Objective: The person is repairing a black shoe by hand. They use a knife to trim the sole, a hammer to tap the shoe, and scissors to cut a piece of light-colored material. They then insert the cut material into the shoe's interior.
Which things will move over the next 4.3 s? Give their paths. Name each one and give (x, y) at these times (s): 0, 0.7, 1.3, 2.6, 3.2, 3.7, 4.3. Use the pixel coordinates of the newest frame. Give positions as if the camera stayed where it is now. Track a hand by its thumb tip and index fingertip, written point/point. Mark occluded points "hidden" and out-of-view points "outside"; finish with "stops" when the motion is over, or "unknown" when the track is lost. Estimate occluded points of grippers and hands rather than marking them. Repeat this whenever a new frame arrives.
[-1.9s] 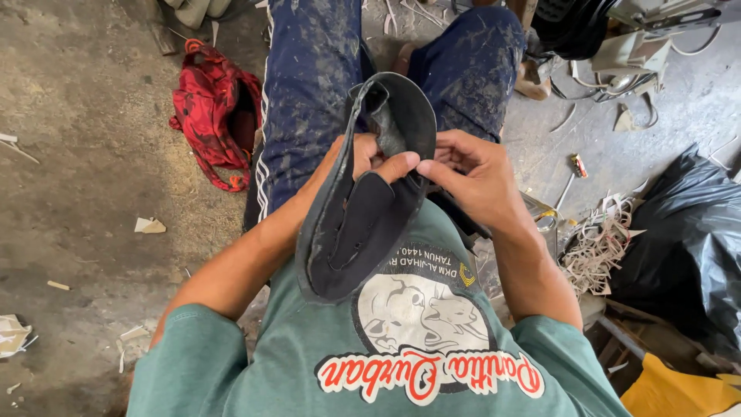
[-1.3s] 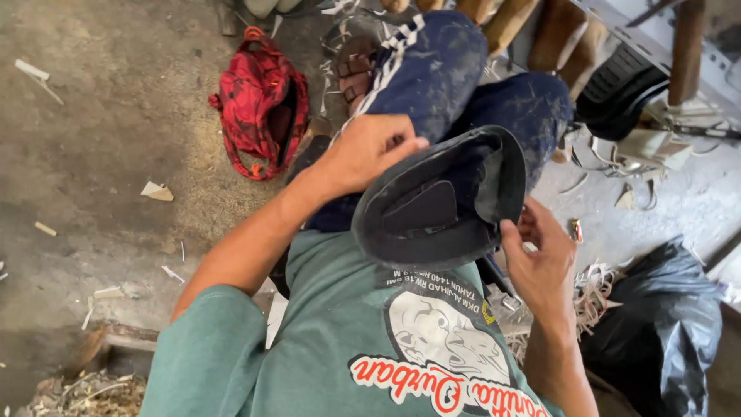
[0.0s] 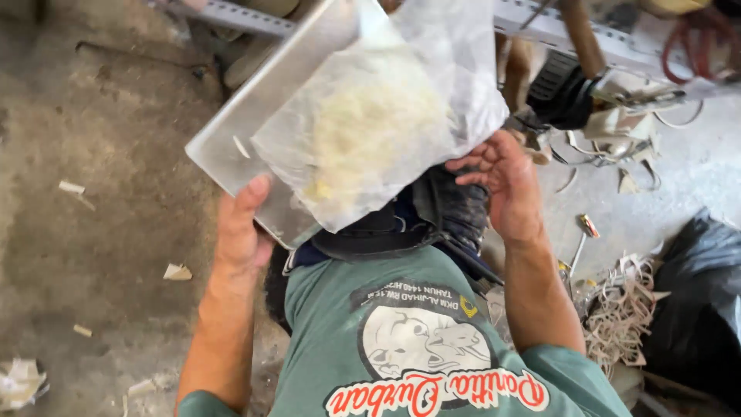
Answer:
black shoe upper: (388, 229) (388, 229) (388, 229) (388, 229) (388, 229) (368, 202) (375, 188)
metal tray: (318, 122) (407, 130) (407, 130) (407, 130) (407, 130) (270, 84) hidden
translucent plastic sheet: (388, 110) (483, 87) (405, 119) (401, 78) (523, 130) (315, 54) hidden
stack of pale yellow cutouts: (370, 122) (422, 131) (467, 140) (467, 140) (467, 140) (298, 64) hidden
pale yellow heel stiffener piece: hidden hidden hidden (621, 171) (477, 225) (492, 218) (492, 218)
left hand: (265, 167)/(268, 147) (481, 162)/(466, 134) (386, 90)/(418, 93) (460, 193)/(463, 126) (457, 165)/(458, 81) (193, 111)/(209, 97) outside
right hand: (524, 162)/(472, 134) (510, 100)/(512, 114) (416, 184)/(426, 173) (618, 172)/(616, 170) (510, 219)/(511, 193) (409, 192)/(424, 150) (442, 187)/(444, 162)

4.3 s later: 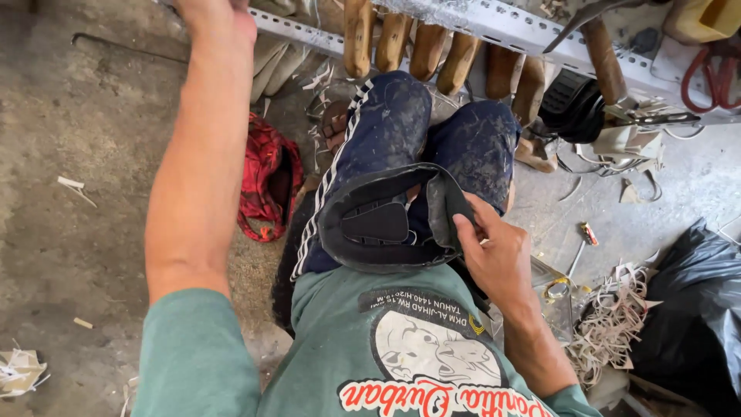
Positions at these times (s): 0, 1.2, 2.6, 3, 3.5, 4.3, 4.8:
black shoe upper: (391, 220) (408, 281) (450, 195) (458, 199) (470, 194) (472, 189) (492, 202)
pale yellow heel stiffener piece: (500, 240) (500, 240) (564, 225) (510, 198) (511, 192) stops
left hand: outside (429, 243)/(425, 233) (470, 191)/(479, 172) (469, 199)/(479, 180) (490, 190)/(504, 169) (500, 188)/(507, 168) (500, 189)/(499, 167)
right hand: (455, 217)/(459, 192) (447, 244)/(455, 218) (568, 227)/(584, 208) (512, 197)/(523, 193) (512, 191)/(524, 185) (516, 190)/(528, 189) (512, 187)/(521, 186)

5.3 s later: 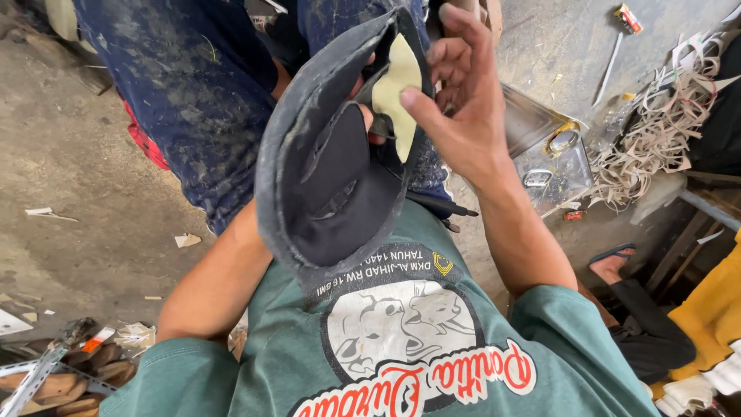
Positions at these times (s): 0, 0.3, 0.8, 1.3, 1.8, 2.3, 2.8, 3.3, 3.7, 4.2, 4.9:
black shoe upper: (342, 145) (367, 185) (328, 201) (339, 173) (341, 167) (314, 132) (300, 134) (294, 120) (322, 127) (347, 141) (362, 163)
pale yellow heel stiffener piece: (398, 96) (425, 118) (405, 157) (405, 156) (400, 152) (399, 146) (397, 143) (385, 105) (390, 100) (396, 91) (401, 109)
left hand: (382, 106)/(365, 68) (385, 134)/(359, 122) (388, 176)/(384, 172) (403, 159)/(382, 136) (388, 138)/(378, 130) (376, 118)/(376, 106) (375, 117)/(375, 114) (364, 86)/(356, 63) (367, 85)/(359, 66) (367, 98)/(365, 74) (358, 121)/(367, 86)
right hand: (403, 90)/(443, 16) (395, 114)/(429, 34) (397, 153)/(397, 100) (401, 132)/(411, 133) (397, 120)/(420, 126) (401, 110)/(416, 120) (404, 112)/(407, 95) (393, 76)/(399, 56) (394, 87)/(409, 65) (398, 94)/(413, 73) (423, 107)/(425, 100)

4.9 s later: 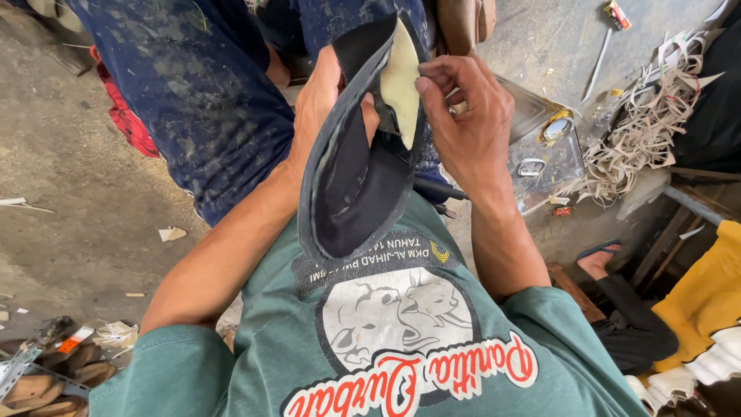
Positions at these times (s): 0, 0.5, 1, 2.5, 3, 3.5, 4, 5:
black shoe upper: (359, 139) (348, 114) (322, 96) (367, 120) (355, 115) (356, 126) (351, 119) (386, 108)
pale yellow heel stiffener piece: (401, 81) (398, 74) (403, 71) (404, 73) (400, 74) (408, 82) (643, 25) outside
left hand: (355, 95)/(365, 57) (358, 90)/(365, 54) (378, 75)/(356, 30) (370, 87)/(358, 73) (381, 75)/(373, 53) (374, 87)/(367, 56) (309, 122)/(320, 78) outside
right hand: (423, 80)/(425, 71) (400, 88)/(417, 87) (424, 60)/(433, 48) (417, 87)/(433, 74) (415, 103)/(428, 83) (417, 125)/(404, 128) outside outside

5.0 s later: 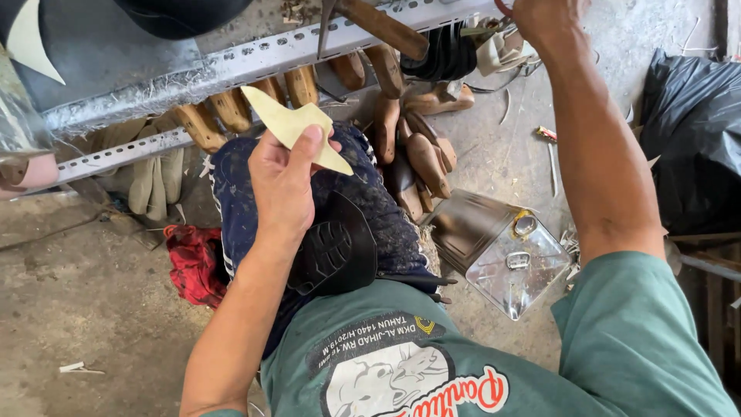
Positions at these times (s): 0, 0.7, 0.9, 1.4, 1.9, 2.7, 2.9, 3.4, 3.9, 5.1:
black shoe upper: (332, 246) (332, 246) (332, 246) (332, 246) (332, 246) (332, 246) (332, 246) (332, 246) (332, 246) (353, 246)
pale yellow heel stiffener piece: (298, 130) (358, 128) (360, 129) (361, 133) (371, 147) (367, 149) (366, 157) (294, 148) (306, 163) (421, 197)
red-handled scissors: (505, 7) (413, 184) (412, 179) (414, 182) (414, 183) (410, 183) (411, 186) (522, 32) hidden hidden
left hand: (319, 128)/(315, 123) (379, 132)/(371, 137) (380, 133)/(373, 137) (386, 137)/(378, 141) (382, 145)/(382, 163) (379, 146)/(378, 165) (380, 151)/(380, 161) (295, 150)/(300, 152) (310, 170)/(307, 148) (300, 236)/(308, 227)
right hand: outside (410, 206)/(400, 202) (409, 201)/(405, 201) (406, 206)/(419, 212) (410, 207)/(406, 202) (408, 212)/(405, 210) (409, 212)/(414, 228) (520, 52)/(529, 50) outside (428, 220)/(416, 215)

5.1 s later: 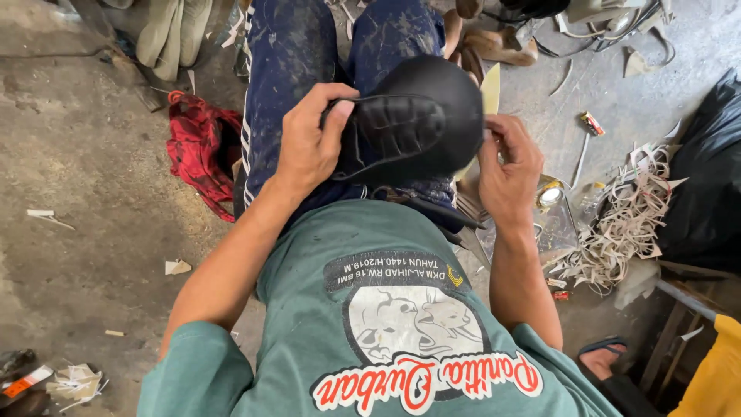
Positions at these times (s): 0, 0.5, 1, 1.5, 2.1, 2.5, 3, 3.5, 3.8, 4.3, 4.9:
black shoe upper: (405, 125) (282, 216) (351, 201) (346, 158) (337, 104) (334, 86) (346, 82) (371, 76) (372, 88) (360, 79) (353, 79)
pale yellow heel stiffener piece: (490, 98) (412, 129) (428, 109) (454, 89) (486, 64) (435, 71) (433, 75) (431, 69) (427, 64) stops
left hand: (346, 100)/(357, 94) (347, 119)/(339, 130) (397, 152)/(381, 150) (398, 114)/(399, 100) (397, 85)/(396, 63) (395, 79)/(405, 47) (396, 59)/(411, 39) (399, 37)/(405, 30) (402, 54)/(408, 34) (408, 51)/(407, 26) (403, 56)/(403, 34)
right hand: (487, 128)/(476, 119) (413, 162)/(409, 137) (430, 121)/(432, 126) (433, 101)/(443, 101) (489, 62)/(500, 40) (440, 63)/(457, 55) (441, 64)/(452, 59) (437, 52)/(447, 48) (433, 46)/(443, 46) (428, 59)/(458, 2) (416, 40)/(436, 6)

